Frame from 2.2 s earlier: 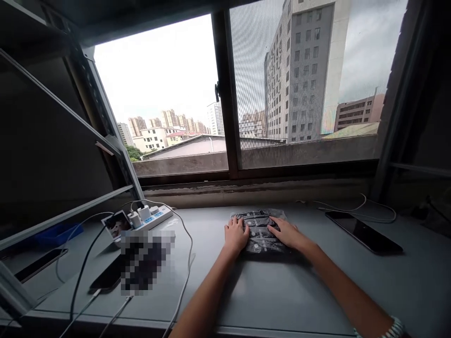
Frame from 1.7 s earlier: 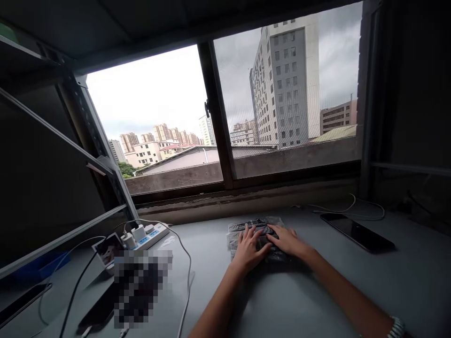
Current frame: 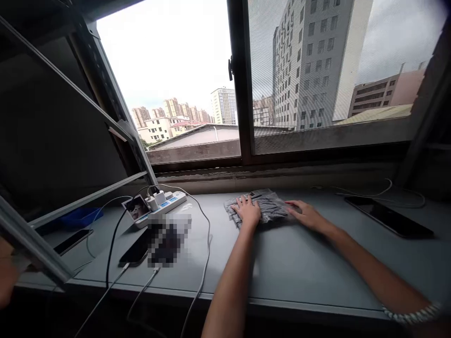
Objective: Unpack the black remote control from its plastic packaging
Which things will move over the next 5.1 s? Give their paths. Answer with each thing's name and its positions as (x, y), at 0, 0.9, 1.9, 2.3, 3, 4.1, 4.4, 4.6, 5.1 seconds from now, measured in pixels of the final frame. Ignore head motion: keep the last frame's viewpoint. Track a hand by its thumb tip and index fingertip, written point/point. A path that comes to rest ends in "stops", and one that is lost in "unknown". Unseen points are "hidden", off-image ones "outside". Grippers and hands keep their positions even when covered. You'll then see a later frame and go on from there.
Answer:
black remote control: (261, 222) (238, 211) (234, 221) (252, 217) (255, 216) (256, 216) (256, 216) (255, 216) (258, 218)
clear plastic sleeve: (264, 221) (241, 210) (241, 215) (257, 215) (260, 214) (261, 215) (261, 213) (261, 215) (263, 217)
bunch of plastic-wrapped remotes: (258, 205) (229, 201) (226, 206) stops
left hand: (256, 201)/(249, 196) (231, 196)/(230, 193) (256, 207)/(248, 203) (278, 218)/(269, 210) (283, 220)/(276, 211) (281, 213)/(272, 206) (282, 213)/(274, 206) (283, 214)/(277, 207) (287, 220)/(280, 210)
right hand: (288, 209)/(285, 203) (286, 214)/(281, 210) (287, 214)/(285, 214) (288, 213)/(286, 212) (290, 211)/(288, 211) (289, 199)/(293, 209) (291, 196)/(285, 202) (288, 201)/(283, 203) (287, 211)/(283, 211)

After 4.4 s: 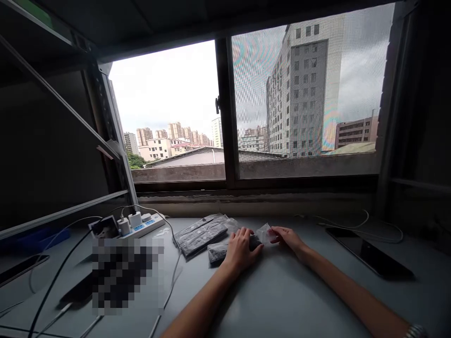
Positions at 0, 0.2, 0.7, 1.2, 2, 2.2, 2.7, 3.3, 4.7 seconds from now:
black remote control: (235, 248) (234, 248) (238, 251) (241, 252) (238, 248) (238, 247) (247, 243) (251, 257) (290, 227)
clear plastic sleeve: (241, 245) (241, 246) (239, 251) (238, 257) (245, 252) (246, 250) (260, 241) (254, 257) (242, 248)
left hand: (261, 246)/(254, 237) (262, 247)/(257, 238) (266, 255)/(260, 242) (270, 261)/(259, 242) (262, 255)/(254, 244) (264, 255)/(255, 241) (274, 253)/(268, 235) (279, 267)/(269, 247) (250, 234)/(241, 246)
right hand: (271, 226)/(267, 233) (267, 232)/(263, 234) (267, 243)/(265, 243) (267, 246)/(266, 247) (265, 245)/(268, 251) (266, 244)/(267, 248) (281, 241)/(277, 243) (278, 250)/(282, 261) (311, 217)/(308, 216)

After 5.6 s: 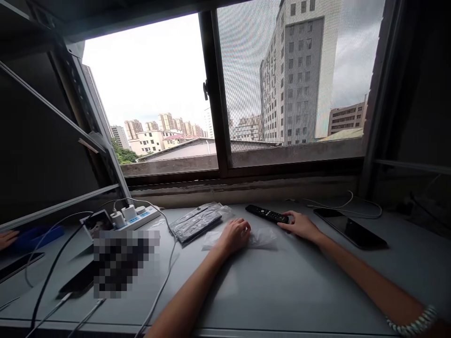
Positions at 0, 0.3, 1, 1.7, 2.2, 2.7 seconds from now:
left hand: (248, 231)/(250, 233) (250, 232)/(251, 234) (272, 247)/(264, 237) (245, 224)/(245, 225) (246, 227)/(244, 234) (245, 228)/(245, 235)
right hand: (279, 223)/(282, 217) (280, 223)/(284, 216) (283, 221)/(284, 218) (285, 215)/(283, 211) (280, 217)/(277, 214) (277, 224)/(274, 222)

